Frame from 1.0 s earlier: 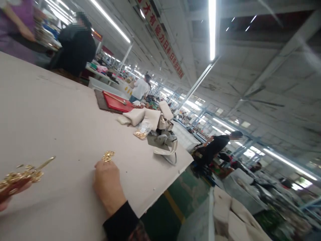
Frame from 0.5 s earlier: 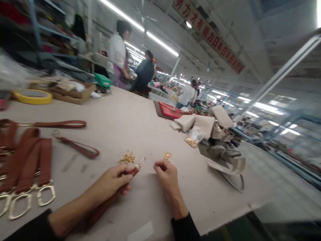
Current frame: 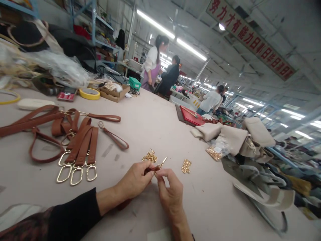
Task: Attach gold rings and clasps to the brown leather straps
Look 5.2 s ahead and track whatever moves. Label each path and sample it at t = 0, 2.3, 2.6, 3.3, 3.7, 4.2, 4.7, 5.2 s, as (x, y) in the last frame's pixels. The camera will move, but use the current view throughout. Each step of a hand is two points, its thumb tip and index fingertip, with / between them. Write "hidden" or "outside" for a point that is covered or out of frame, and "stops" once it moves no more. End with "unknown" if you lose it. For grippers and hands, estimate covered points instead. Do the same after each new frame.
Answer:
brown leather strap with gold clasp: (114, 138) (107, 137) (127, 149) (131, 167) (129, 170) (129, 170) (133, 157) (129, 180)
left hand: (156, 172)/(157, 175) (123, 136)/(120, 130) (142, 141)/(143, 136) (148, 156)/(150, 153) (148, 157)/(150, 154) (145, 158)/(146, 153) (152, 160)/(152, 156) (149, 164)/(154, 160)
right hand: (161, 176)/(158, 178) outside (183, 207)/(178, 200) (149, 163)/(145, 163) (149, 160)/(146, 161) (153, 164)/(149, 165) (158, 154)/(158, 157) (153, 159)/(153, 157)

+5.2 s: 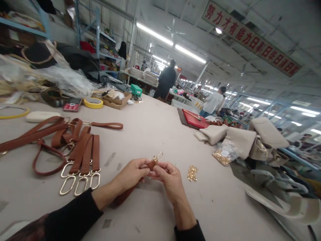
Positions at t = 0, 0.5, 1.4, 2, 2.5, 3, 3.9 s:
brown leather strap with gold clasp: (130, 190) (128, 192) (144, 173) (134, 190) (145, 186) (147, 174) (148, 176)
left hand: (151, 173)/(156, 168) (151, 174)/(158, 172) (155, 174)/(159, 167) (155, 167)/(155, 173) (159, 180)/(157, 180) unknown
right hand: (155, 167)/(155, 165) (151, 171)/(151, 171) (154, 171)/(160, 172) (194, 182)/(191, 176) (189, 178)/(186, 179) (159, 179)/(153, 181) (160, 179)/(157, 180)

